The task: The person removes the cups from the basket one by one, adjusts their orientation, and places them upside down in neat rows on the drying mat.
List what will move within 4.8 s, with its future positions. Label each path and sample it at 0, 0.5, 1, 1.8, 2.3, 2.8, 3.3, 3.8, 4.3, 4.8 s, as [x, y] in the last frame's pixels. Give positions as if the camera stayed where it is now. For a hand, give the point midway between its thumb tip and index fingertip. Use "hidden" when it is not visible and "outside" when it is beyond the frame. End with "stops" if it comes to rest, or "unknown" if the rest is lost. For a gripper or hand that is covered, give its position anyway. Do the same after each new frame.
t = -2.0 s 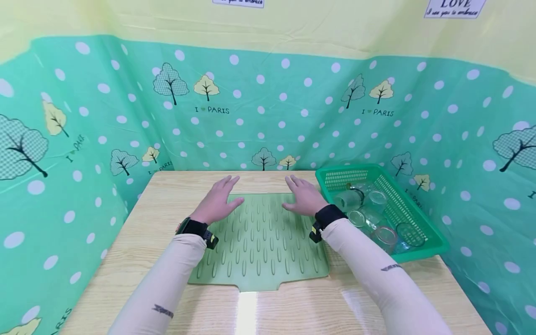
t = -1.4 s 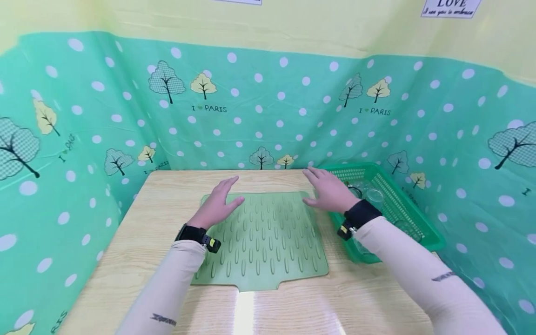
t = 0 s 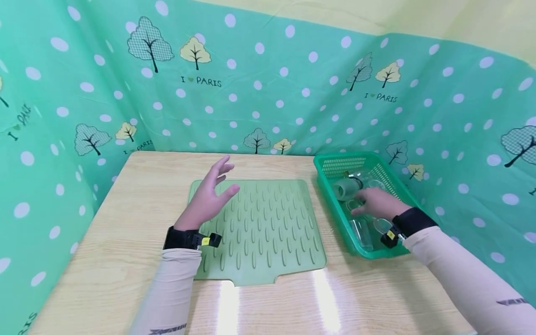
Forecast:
light green glass cup: [357, 208] [355, 208] [355, 206] [345, 181] [287, 181] [264, 186] [256, 185] [252, 187] [247, 190] [232, 184]
left hand: [229, 171] [228, 170] [233, 172] [236, 175] [241, 178] [246, 187] [248, 190] [247, 191] [246, 192] [231, 183]
right hand: [351, 208] [352, 209] [350, 208] [346, 177] [288, 179] [265, 182] [257, 180] [251, 184] [245, 190] [268, 211]

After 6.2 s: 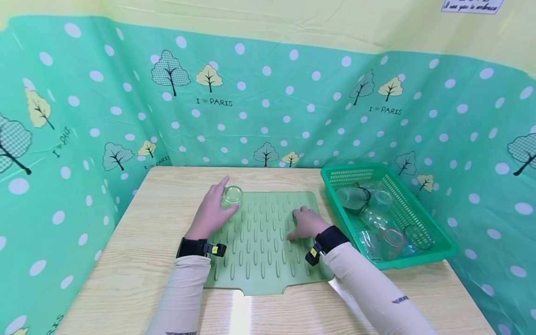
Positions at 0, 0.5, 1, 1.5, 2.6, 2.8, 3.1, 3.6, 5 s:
left hand: [229, 191] [229, 195] [228, 197] [228, 198] [236, 189] [243, 193] [252, 198] [255, 201] [246, 197]

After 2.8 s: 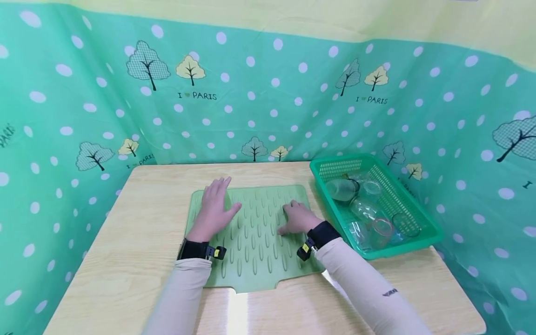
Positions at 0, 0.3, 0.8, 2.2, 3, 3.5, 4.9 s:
left hand: [231, 190] [240, 195] [243, 198] [234, 194] [233, 192] stops
right hand: [277, 220] [275, 207] [275, 195] [371, 183] [366, 188] [367, 187] [381, 191]

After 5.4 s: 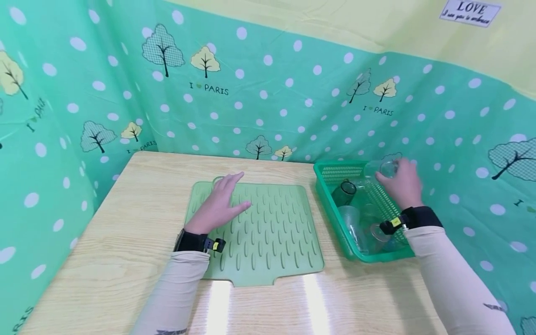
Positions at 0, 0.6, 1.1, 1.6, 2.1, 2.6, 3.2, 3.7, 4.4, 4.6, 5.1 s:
clear glass cup: [379, 171] [325, 169] [293, 178] [273, 186] [264, 192] [260, 194] [258, 193] [262, 195] [258, 193] stops
left hand: [243, 188] [239, 186] [244, 185] [252, 188] [260, 194] [257, 194] [255, 194] [257, 195] [253, 192] [253, 191] [253, 188]
right hand: [385, 168] [326, 168] [292, 178] [273, 185] [261, 190] [268, 191] [281, 234] stops

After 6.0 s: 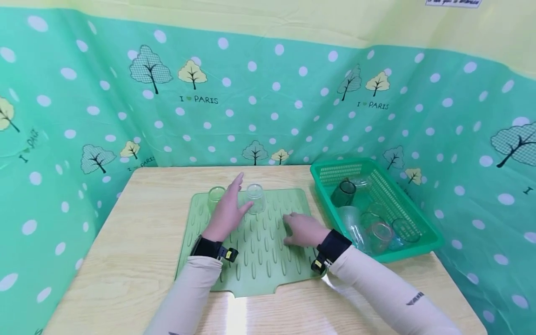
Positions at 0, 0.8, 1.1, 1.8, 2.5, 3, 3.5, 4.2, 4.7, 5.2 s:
yellow-green glass cup: [362, 183] [362, 183] [362, 183] [362, 183] [362, 183] [357, 188] [356, 190] stops
left hand: [244, 188] [229, 191] [226, 190] [224, 191] [221, 191] [220, 191] [220, 190] [219, 190] [223, 193] [223, 194]
right hand: [280, 230] [328, 171] [354, 181] [360, 185] [358, 184] [355, 190] [348, 187] [346, 191] stops

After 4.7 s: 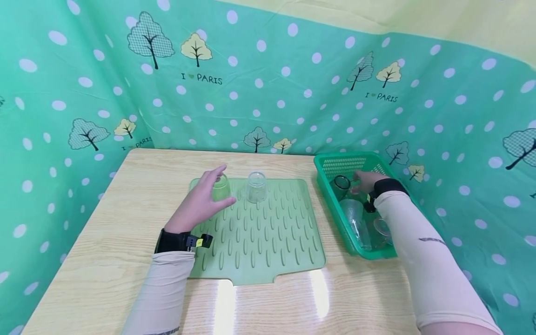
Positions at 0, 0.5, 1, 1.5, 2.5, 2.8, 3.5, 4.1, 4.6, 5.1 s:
yellow-green glass cup: [357, 185] [357, 185] [360, 185] [366, 186] [336, 162] [306, 176] [288, 190] [301, 186] stops
left hand: [227, 181] [227, 182] [228, 183] [237, 186] [260, 177] [281, 177] [292, 183] [304, 183] [301, 180] [295, 173]
right hand: [352, 186] [352, 184] [359, 182] [366, 180] [337, 160] [307, 176] [291, 198] [287, 225] [287, 222] [287, 220]

